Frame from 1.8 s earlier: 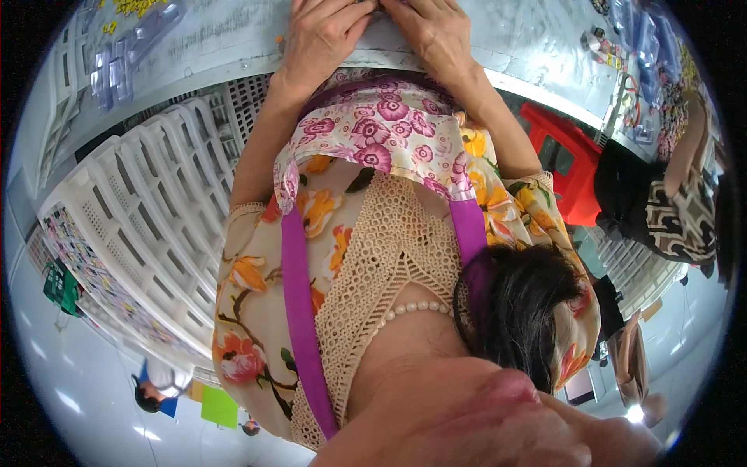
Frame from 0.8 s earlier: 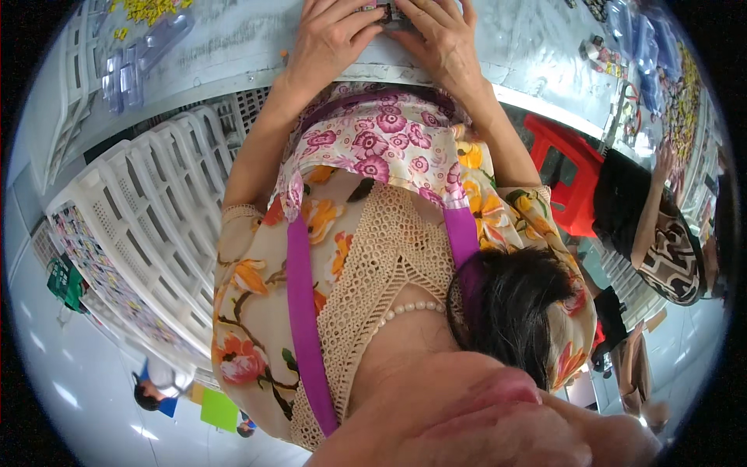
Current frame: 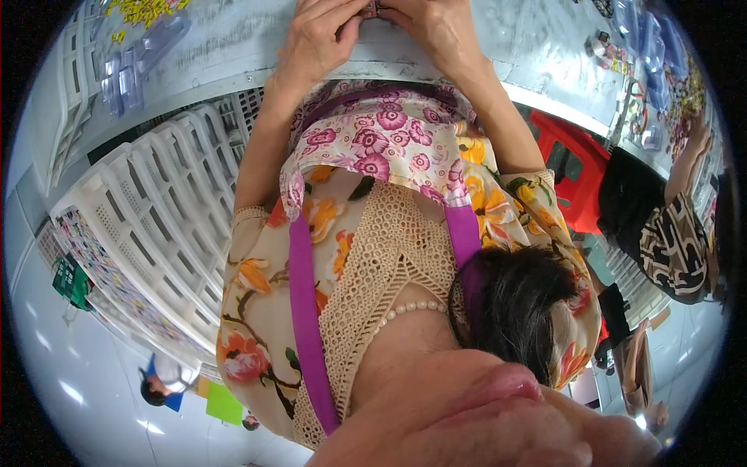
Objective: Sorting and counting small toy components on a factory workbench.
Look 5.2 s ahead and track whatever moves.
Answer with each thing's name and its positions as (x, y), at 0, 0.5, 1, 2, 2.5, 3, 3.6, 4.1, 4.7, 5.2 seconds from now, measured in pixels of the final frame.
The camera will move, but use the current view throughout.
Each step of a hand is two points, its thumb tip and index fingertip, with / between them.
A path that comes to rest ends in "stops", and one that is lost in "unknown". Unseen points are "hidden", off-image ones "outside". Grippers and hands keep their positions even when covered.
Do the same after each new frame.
left hand: (354, 15)/outside (352, 11)/outside (356, 11)/outside (359, 8)/outside (372, 18)/outside (377, 10)/outside (371, 12)/(374, 4) (370, 15)/(372, 7) (364, 27)/(375, 7) (347, 25)/(355, 2)
right hand: (386, 12)/(386, 2) (388, 9)/(390, 5) (391, 13)/(387, 9) (395, 22)/(381, 2) (398, 21)/outside (394, 24)/(397, 7) (398, 26)/(401, 16) (393, 30)/(396, 20) (390, 28)/(390, 10) (379, 22)/outside

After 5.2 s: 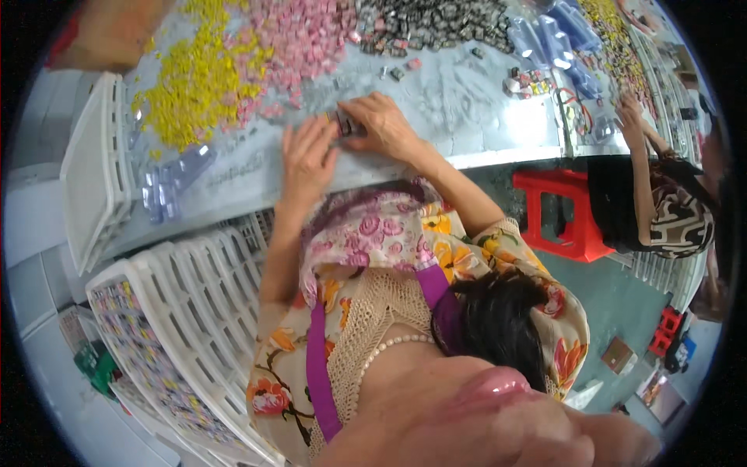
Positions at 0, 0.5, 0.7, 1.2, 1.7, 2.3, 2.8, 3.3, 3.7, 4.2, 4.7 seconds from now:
clear blister pack of small colorful pieces: (340, 123) (340, 123) (340, 120) (333, 110) (224, 219) outside hidden hidden hidden hidden hidden
pile of small yellow pieces: (198, 79) (198, 79) (198, 79) (198, 79) (198, 79) (198, 79) (198, 79) (198, 79) (198, 79) (192, 80) (193, 64)
left hand: (330, 146)/(331, 126) (295, 154)/(282, 137) (300, 143)/(287, 126) (297, 125)/(293, 117) (200, 243)/(200, 231) (229, 461)/(228, 456) (238, 447)/(236, 449) (198, 242)/(190, 229) (260, 126)/(262, 113) (212, 100)/(192, 101) (241, 61)/(219, 63)
right hand: (353, 138)/(341, 101) (351, 135)/(351, 99) (352, 132)/(352, 100) (349, 118)/(347, 84) (290, 162)/(259, 124) (304, 107)/(297, 92) (216, 188)/(156, 140) unknown

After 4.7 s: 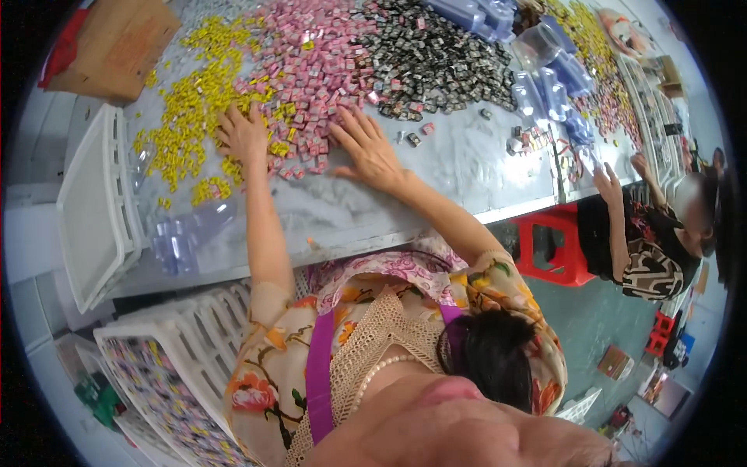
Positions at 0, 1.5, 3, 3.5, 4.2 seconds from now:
pile of small pink pieces: (315, 82) (323, 56) (320, 35) stops
left hand: (247, 109)/(222, 109) (183, 187)/(177, 181) (363, 183)/(358, 177) (332, 127)/(317, 100) (326, 120)/(318, 94)
right hand: (330, 176)/(328, 123) (290, 168)/(291, 160) (392, 207)/(390, 193) (393, 211)/(390, 200) (400, 199)/(396, 190)

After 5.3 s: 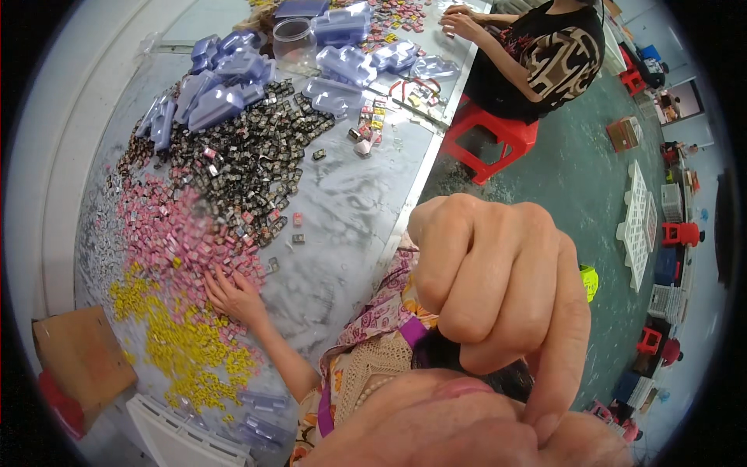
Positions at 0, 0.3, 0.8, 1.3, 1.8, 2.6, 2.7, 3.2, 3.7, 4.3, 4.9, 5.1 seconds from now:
right hand: (548, 387)/(527, 437) (543, 389)/(527, 436) (551, 369)/(539, 419) (534, 366)/(524, 410) (539, 366)/(469, 408) (303, 248)/(287, 204) (301, 249)/(288, 205) (301, 245)/(289, 205) stops

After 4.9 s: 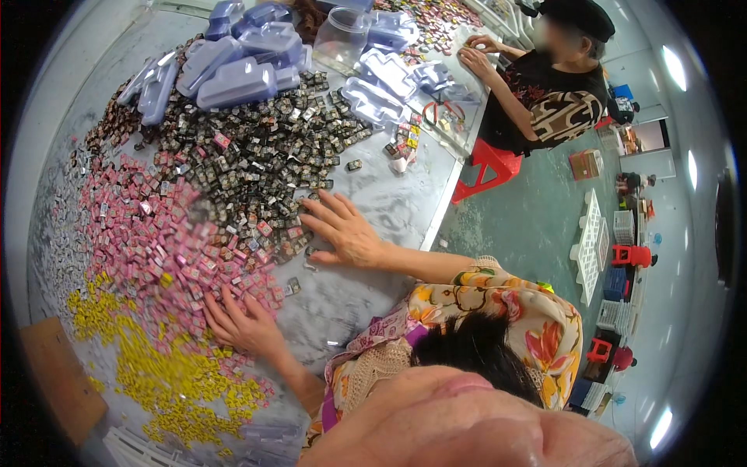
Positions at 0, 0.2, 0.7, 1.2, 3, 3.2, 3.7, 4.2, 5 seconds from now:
pile of small pink pieces: (161, 248) (161, 248) (161, 248) (206, 275) (238, 262) (240, 265) (239, 272) (237, 290) (239, 277)
pile of small black pieces: (259, 160) (259, 160) (259, 160) (254, 161) (280, 148) stops
left hand: (243, 293)/(223, 285) (247, 292)/(224, 284) (260, 302)/(211, 302) (210, 273)/(167, 272) (72, 215)/(70, 221) (78, 220)/(73, 222) (142, 277)/(140, 265) (93, 301)/(82, 302) (135, 221)/(136, 223)
right hand: (313, 258)/(304, 215) (316, 258)/(306, 216) (311, 257)/(292, 209) (227, 248)/(219, 199) (87, 170)/(80, 161) (83, 212)/(81, 201) (155, 244)/(141, 248) (148, 114)/(145, 102) (155, 157)/(150, 145)

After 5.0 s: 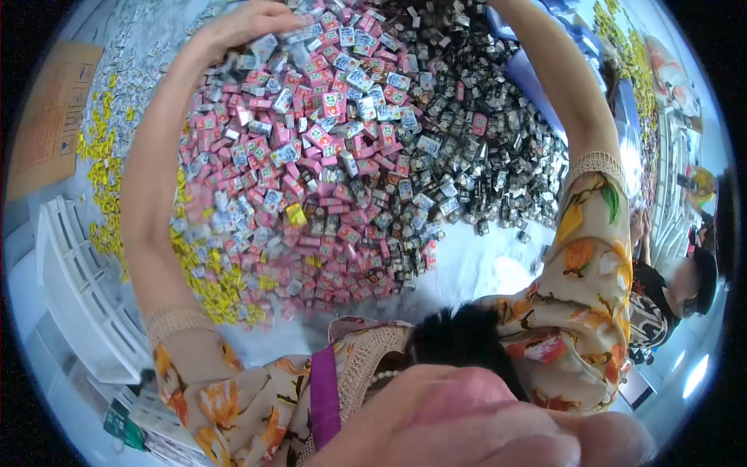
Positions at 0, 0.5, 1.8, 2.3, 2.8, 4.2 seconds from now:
pile of small yellow pieces: (198, 263) (198, 263) (198, 263) (198, 263) (198, 263) (206, 281)
pile of small pink pieces: (303, 169) (304, 184) (304, 184) (324, 191) (304, 182) (336, 290)
pile of small black pieces: (484, 134) (478, 172) (445, 225) (494, 148) stops
left hand: (289, 27)/(283, 29) (239, 102)/(256, 73) (334, 216)/(338, 179) (317, 269)/(330, 251) (294, 151)/(299, 123) (154, 214)/(142, 207)
right hand: outside (445, 56)/(421, 25) (438, 246)/(447, 204) (370, 277)/(367, 247) (359, 136)/(359, 116) (189, 236)/(158, 198)

